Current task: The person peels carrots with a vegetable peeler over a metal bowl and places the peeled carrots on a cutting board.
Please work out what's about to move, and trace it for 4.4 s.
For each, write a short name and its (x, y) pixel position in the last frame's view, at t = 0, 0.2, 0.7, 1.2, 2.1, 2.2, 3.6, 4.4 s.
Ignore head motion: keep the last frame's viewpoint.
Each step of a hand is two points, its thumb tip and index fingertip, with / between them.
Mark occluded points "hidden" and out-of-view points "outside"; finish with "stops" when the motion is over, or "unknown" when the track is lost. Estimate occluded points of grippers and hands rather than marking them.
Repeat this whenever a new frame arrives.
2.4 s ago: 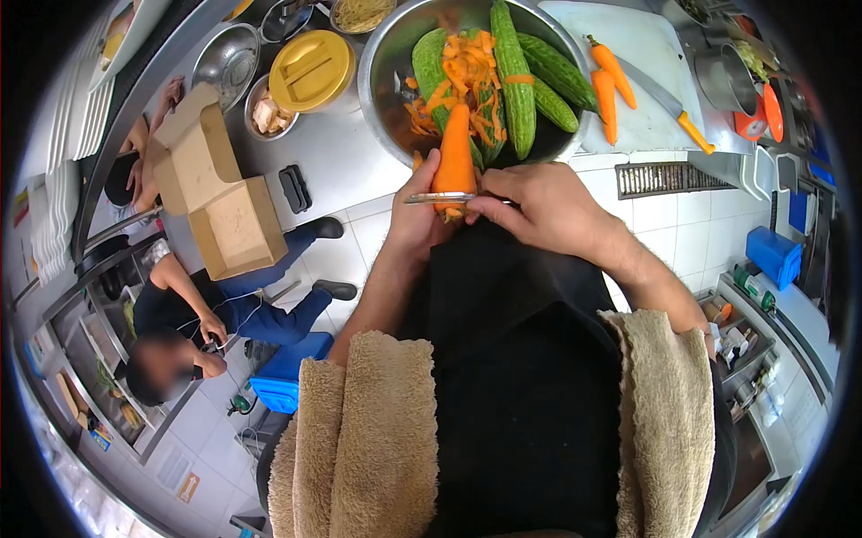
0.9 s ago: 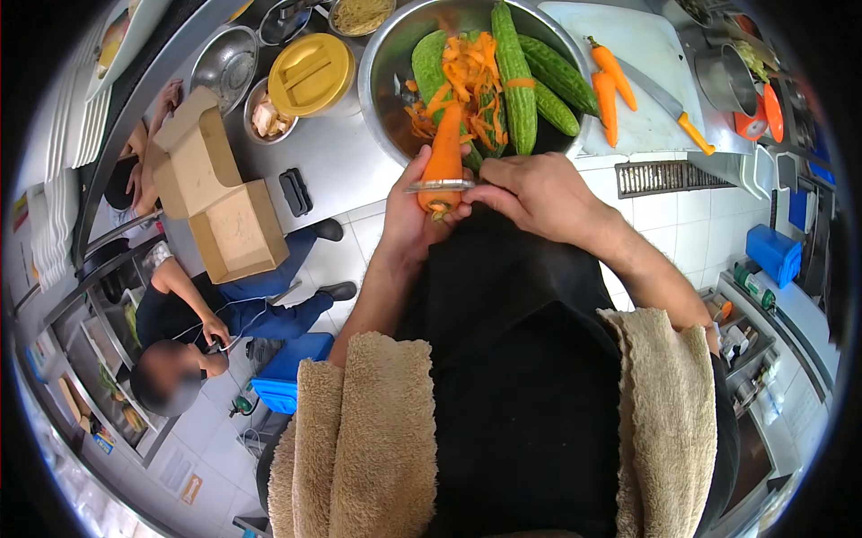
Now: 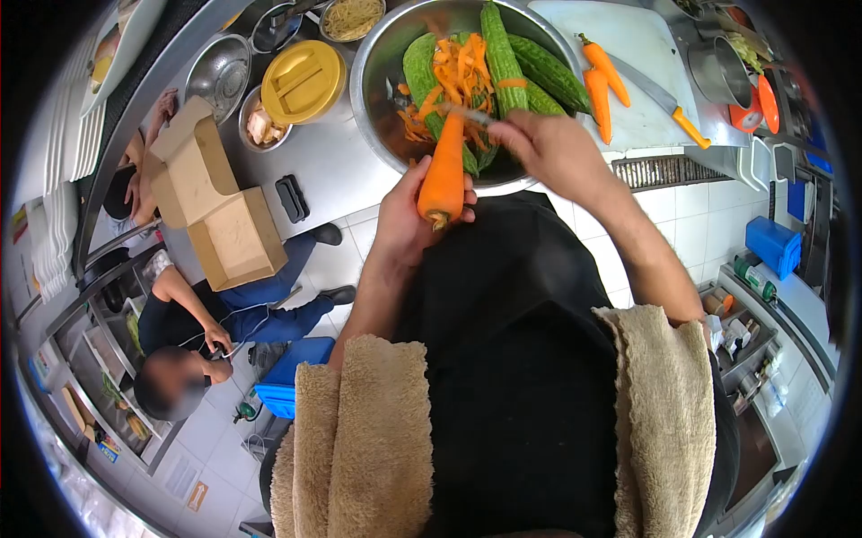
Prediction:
large carrot: (444, 172) (446, 168) (447, 174) (446, 180) (444, 172) (442, 170) (463, 184) (447, 171)
vegetable peeler with black handle: (482, 118) (454, 190) (476, 134) (492, 125) (495, 108) (472, 145) (512, 128) (487, 122)
left hand: (420, 154)/(461, 160) (421, 155)/(461, 160) (421, 150)/(466, 158) (420, 160)/(469, 158) (420, 154)/(469, 152) (416, 153)/(466, 150) (399, 159)/(470, 128) (467, 168)/(467, 154)
right hand: (494, 131)/(512, 134) (471, 199)/(486, 192) (492, 150)/(509, 153) (499, 135)/(517, 135) (505, 124)/(524, 128) (490, 163)/(505, 157) (509, 175)/(491, 120) (503, 138)/(517, 136)

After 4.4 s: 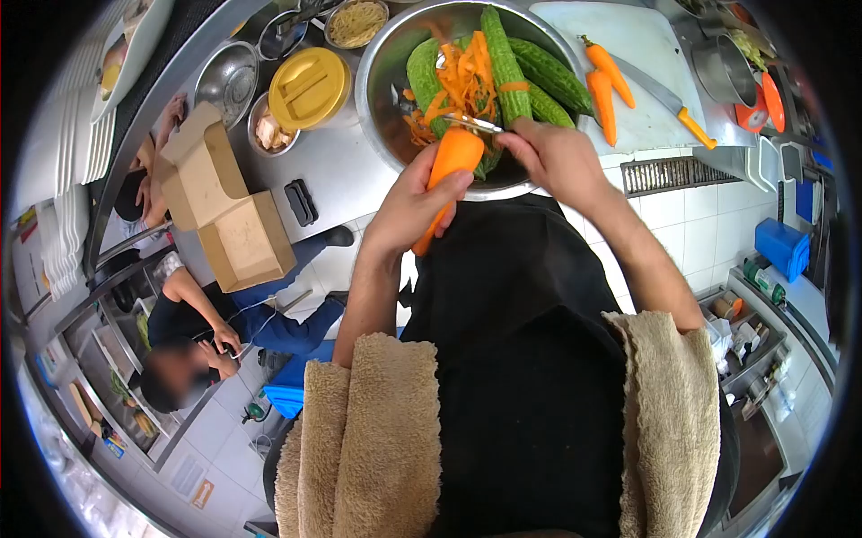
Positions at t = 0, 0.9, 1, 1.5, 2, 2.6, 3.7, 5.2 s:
vegetable peeler with black handle: (488, 126) (476, 145) (491, 134) (500, 131) (500, 133) (499, 131) (466, 151) (459, 145)
left hand: (467, 172)/(468, 158) (475, 184)/(445, 151) (473, 182)/(442, 151) (475, 186)/(444, 167) (476, 190)/(450, 165) (472, 187)/(442, 168) (475, 176)/(449, 155) (471, 182)/(441, 150)
right hand: (503, 141)/(518, 140) (493, 159)/(509, 152) (503, 147)/(520, 144) (509, 144)/(530, 146) (512, 147)/(531, 149) (512, 149)/(526, 150) (484, 165)/(503, 158) (477, 161)/(494, 149)

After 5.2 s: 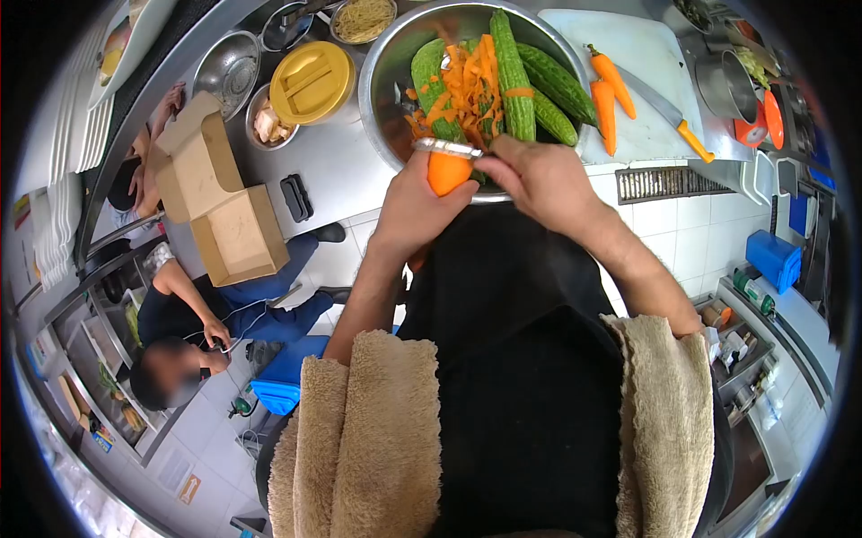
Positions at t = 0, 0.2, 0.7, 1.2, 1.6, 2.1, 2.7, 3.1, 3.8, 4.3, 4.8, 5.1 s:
large carrot: (447, 172) (445, 171) (444, 168) (425, 166) (382, 148) (404, 146) (436, 180) (437, 162) (555, 90) (637, 98) stops
vegetable peeler with black handle: (465, 151) (495, 128) (492, 135) (508, 120) (516, 120) (488, 120) (483, 123) (472, 142) (616, 113) (662, 110) (674, 116) (666, 107)
left hand: (474, 187)/(444, 153) (468, 184)/(436, 148) (457, 177)/(427, 148) (453, 174)/(423, 149) (347, 126)/(352, 119) (334, 147)/(379, 120) (467, 184)/(468, 165) (464, 166)/(451, 143) (407, 106)/(434, 88) (477, 113)/(456, 71) (504, 129)/(486, 111) (476, 139)/(471, 134)
right hand: (483, 167)/(499, 156) (506, 144)/(527, 143) (502, 151)/(524, 152) (517, 144)/(529, 152) (523, 143)/(527, 161) (481, 167)/(473, 157) (482, 159)/(488, 130) (495, 161)/(505, 156) (576, 134)/(581, 118) (645, 120)/(659, 116) (658, 124)/(666, 116) (650, 119)/(655, 112)

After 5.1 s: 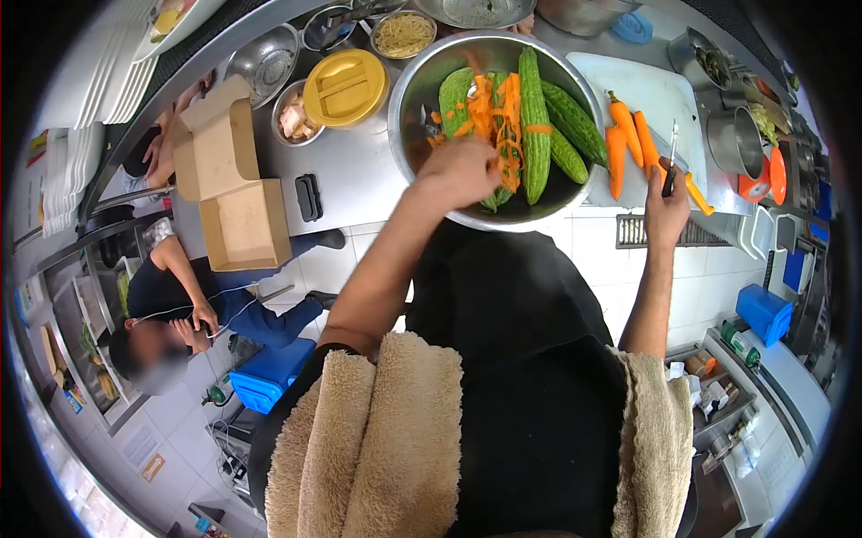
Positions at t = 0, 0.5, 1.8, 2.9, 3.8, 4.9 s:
vegetable peeler with black handle: (672, 159) (594, 139) (559, 98) (630, 125) (627, 141) (553, 139)
short carrot: hidden hidden hidden (589, 128) (591, 137) (507, 131)
stubby carrot: hidden hidden hidden hidden (504, 144) (476, 104)
long light green bitter gourd: (535, 125) (535, 125) (537, 150) (556, 133) stops
dark green bitter gourd: hidden hidden (513, 143) (507, 106) stops
wide pale green bitter gourd: (457, 110) (457, 110) (465, 163) (460, 183) (491, 184) hidden
left hand: (492, 169)/(488, 163) (482, 136)/(486, 101) (506, 112)/(524, 93) (474, 163)/(471, 148) (498, 164)/(522, 136) (496, 117)/(513, 125)
right hand: (655, 169)/(662, 162) (582, 155)/(592, 143) (539, 105)/(553, 101) (605, 141)/(612, 133) (603, 155)/(614, 145) (546, 165)/(552, 157)

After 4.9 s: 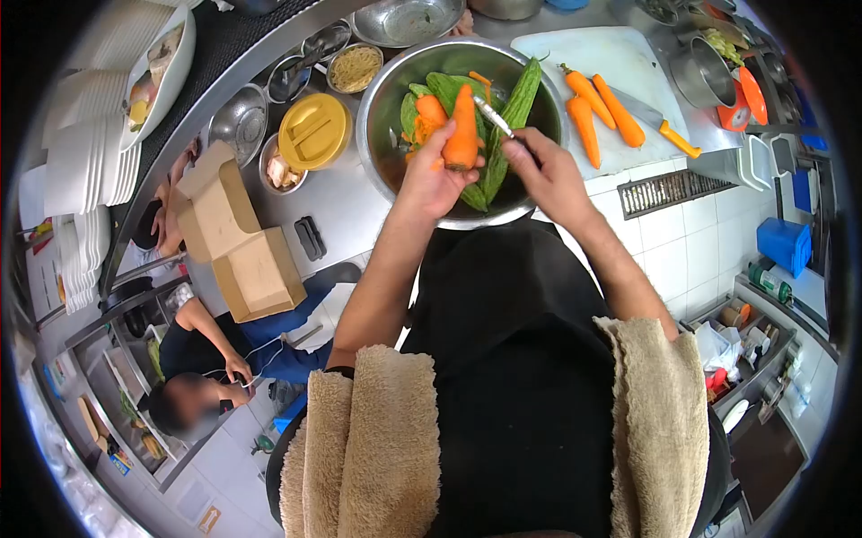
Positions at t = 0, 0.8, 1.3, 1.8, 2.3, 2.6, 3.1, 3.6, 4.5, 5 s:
vegetable peeler with black handle: (504, 126) (476, 145) (456, 185) (490, 137) (477, 151) (468, 159) (489, 146) (460, 179) (480, 147) (475, 161)
short carrot: (462, 132) (446, 172) (440, 173) (442, 186) (446, 189) (444, 185) (446, 191) (446, 189) (444, 193) (442, 199)
left hand: (447, 123)/(467, 125) (424, 162)/(460, 167) (417, 163)/(455, 167) (417, 177)/(454, 180) (422, 177)/(461, 179) (421, 176)/(457, 172) (427, 180)/(467, 180) (424, 179)/(457, 175) (421, 176)/(459, 178) (420, 181)/(461, 186)
right hand: (503, 153)/(510, 144) (481, 157)/(494, 155) (471, 196)/(484, 194) (499, 146)/(517, 145) (485, 161)/(500, 159) (482, 169)/(495, 170) (502, 154)/(518, 156) (471, 187)/(490, 179) (491, 157)/(510, 160) (484, 171)/(500, 169)

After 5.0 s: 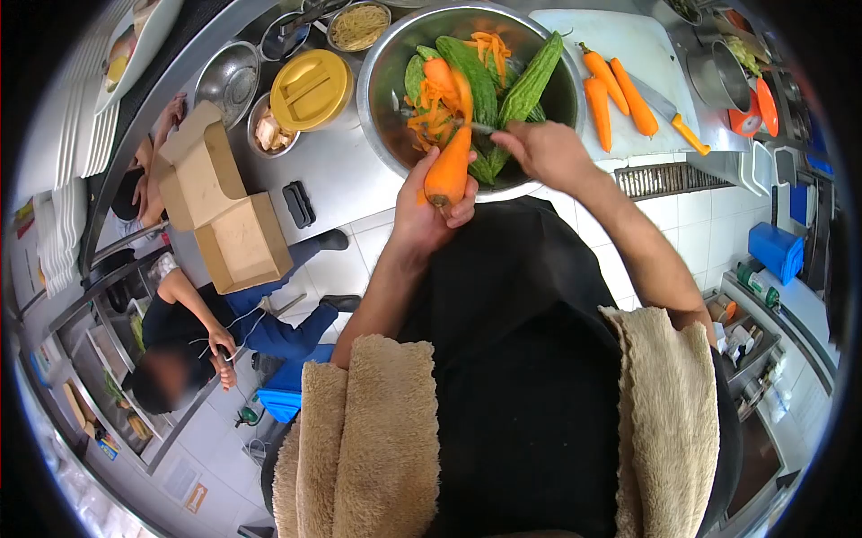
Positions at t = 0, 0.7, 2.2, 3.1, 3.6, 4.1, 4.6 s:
vegetable peeler with black handle: (486, 130) (491, 123) (471, 150) (482, 140) (459, 182) (464, 178) (495, 123)
right hand: (497, 142)/(512, 142) (500, 132)/(521, 136) (490, 163)/(500, 159) (494, 151)/(508, 148) (476, 190)/(487, 176) (480, 193)/(491, 185) (511, 139)/(526, 144)

